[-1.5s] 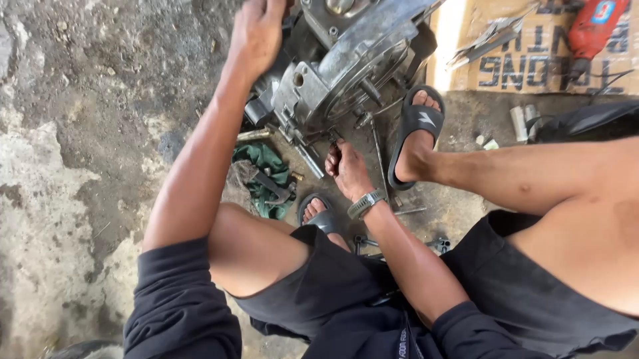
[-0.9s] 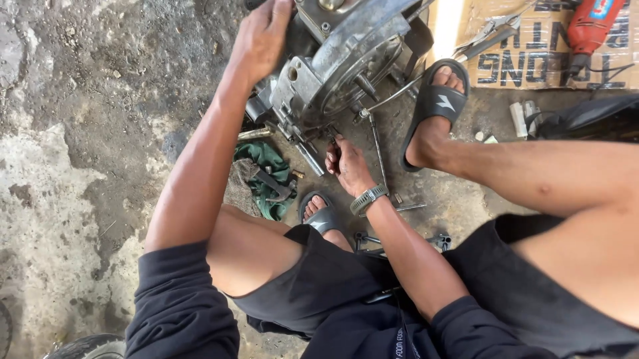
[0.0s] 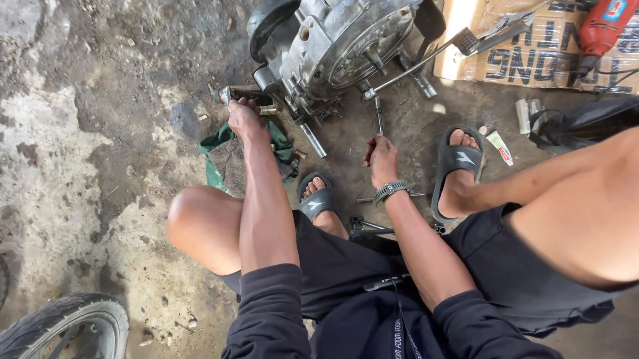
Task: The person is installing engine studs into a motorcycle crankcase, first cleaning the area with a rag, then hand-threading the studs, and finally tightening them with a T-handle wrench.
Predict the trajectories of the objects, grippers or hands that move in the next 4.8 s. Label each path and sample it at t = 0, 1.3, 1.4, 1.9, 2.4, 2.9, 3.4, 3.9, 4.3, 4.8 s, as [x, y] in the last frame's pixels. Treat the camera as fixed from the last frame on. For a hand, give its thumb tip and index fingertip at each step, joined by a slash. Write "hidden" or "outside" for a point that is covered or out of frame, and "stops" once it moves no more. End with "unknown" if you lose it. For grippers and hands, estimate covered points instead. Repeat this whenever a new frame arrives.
grey-brown rag: [230, 163] [230, 163] [230, 163] [238, 148] [244, 148] [238, 168] stops
left hand: [236, 102]/[245, 100] [261, 112]/[266, 116] [260, 113]/[267, 118] [237, 162]/[225, 163] [254, 159]/[237, 163] [254, 128]/[249, 129] [273, 132]/[273, 132] [281, 128]/[282, 128] [286, 129]/[286, 128] [288, 129]/[289, 128]
right hand: [377, 137]/[367, 144] [367, 132]/[359, 136] [366, 132]/[358, 136] [356, 136]/[348, 141] [358, 136]/[350, 141] [360, 133]/[352, 139] [354, 135]/[346, 142] stops

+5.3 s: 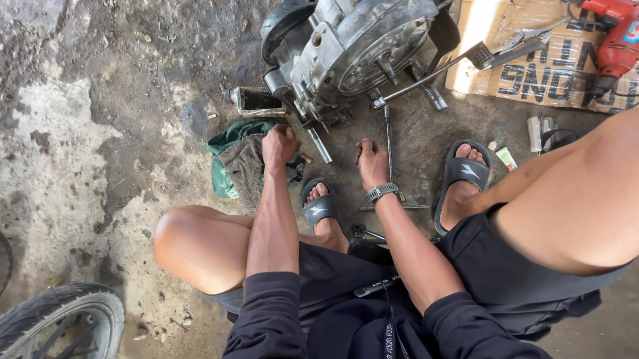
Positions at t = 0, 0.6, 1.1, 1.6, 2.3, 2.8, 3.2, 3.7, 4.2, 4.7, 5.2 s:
grey-brown rag: [244, 166] [244, 166] [244, 166] [244, 166] [244, 166] [249, 166] [293, 149] [298, 161] [303, 170] [307, 173] [304, 169]
left hand: [289, 128]/[290, 129] [250, 116]/[250, 117] [251, 126]/[252, 123] [268, 100]/[263, 98] [265, 100]/[262, 103] [223, 137]/[220, 136] [300, 135]/[294, 139] [302, 146]/[294, 153] [306, 145]/[304, 141] [306, 151]/[307, 143] [296, 150]/[295, 146]
right hand: [364, 142]/[356, 147] [381, 135]/[372, 140] [356, 140]/[350, 146] [332, 142]/[328, 149] [294, 150]/[295, 154] [259, 159]/[259, 156] [297, 148]/[302, 146] [304, 153]/[309, 160] [312, 143]/[310, 161] [314, 153]/[309, 162] [302, 163]/[301, 166]

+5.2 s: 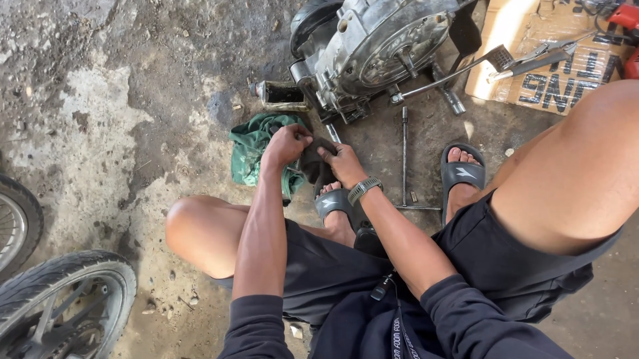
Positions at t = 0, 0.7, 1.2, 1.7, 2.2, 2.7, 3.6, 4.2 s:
grey-brown rag: [316, 160] [318, 147] [311, 155] [269, 154] [276, 162] stops
black folding stool: hidden hidden hidden hidden [385, 241] [436, 311] [457, 255] [457, 255]
thin metal stud bolt: hidden [287, 125] [267, 117] [246, 109] hidden hidden [339, 157] hidden
left hand: [311, 140]/[310, 136] [294, 125]/[292, 124] [302, 122]/[302, 122] [237, 99]/[237, 101] [266, 112]/[260, 109] [292, 142]/[288, 151] [328, 150]/[329, 156] [322, 127]/[327, 137]
right hand: [315, 150]/[314, 153] [319, 140]/[319, 128] [322, 130]/[319, 138] [276, 143]/[290, 134] [369, 235]/[381, 239] [411, 293]/[408, 291] [345, 163]/[357, 168] [436, 133]/[432, 130]

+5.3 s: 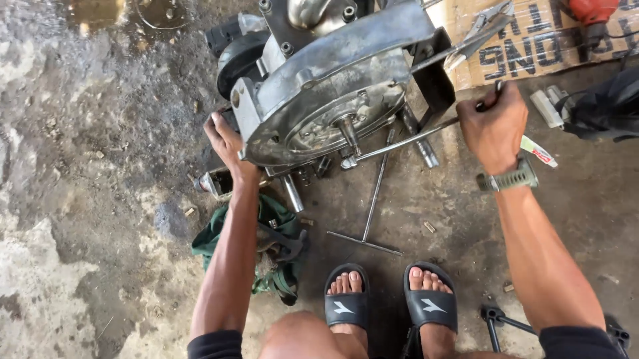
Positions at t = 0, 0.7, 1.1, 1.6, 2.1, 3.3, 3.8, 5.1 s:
thin metal stud bolt: hidden hidden hidden [411, 97] [390, 79] hidden hidden hidden
left hand: [217, 117]/[226, 115] [210, 103]/[216, 100] [215, 157]/[222, 151] [367, 182]/[362, 173] [406, 182]/[391, 147] [397, 183]/[385, 152] [396, 186]/[388, 155] [396, 174]/[384, 140]
right hand: [473, 110]/[491, 108] [450, 161]/[472, 172] [453, 123]/[453, 125] [421, 81]/[431, 80] [392, 66]/[402, 66] [389, 66]/[389, 71] [389, 66]/[394, 81] [392, 71]/[385, 65]

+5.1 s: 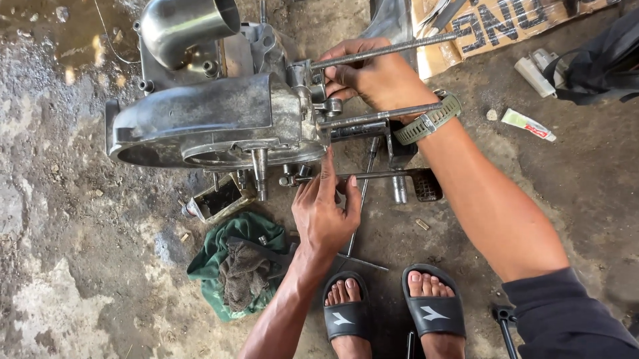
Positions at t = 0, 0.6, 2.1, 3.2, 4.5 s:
left hand: [351, 180]/[329, 147] [353, 183]/[326, 151] [350, 184]/[326, 154] [351, 184]/[323, 153] [188, 226]/[184, 224]
right hand: [326, 71]/[319, 66] [319, 72]/[319, 69] [332, 86]/[329, 99] [338, 128]/[328, 103] [251, 242]/[250, 240]

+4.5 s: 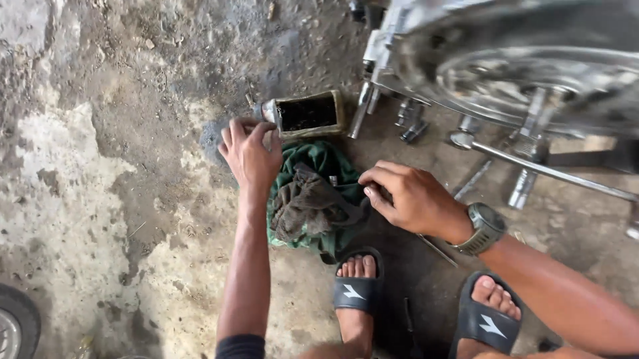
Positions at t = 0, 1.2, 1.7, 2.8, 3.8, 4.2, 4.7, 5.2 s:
grey-brown rag: [305, 204] [305, 204] [301, 205] [357, 191] [441, 186] [449, 194] [454, 197] [417, 222]
small silver nut: hidden hidden hidden hidden hidden [437, 170] [468, 177] hidden
left hand: [273, 134]/[271, 131] [277, 110]/[279, 115] [289, 112]/[285, 114] [351, 174]/[355, 164] [434, 179]/[434, 172] [431, 169]/[443, 167] [439, 177]/[454, 164] [423, 205]/[427, 183]
right hand: [370, 190]/[364, 186] [322, 204]/[326, 190] [320, 209]/[323, 197] [356, 171]/[352, 165] [454, 185]/[447, 163] [465, 196]/[462, 166] [469, 186]/[473, 168] [453, 200]/[466, 197]

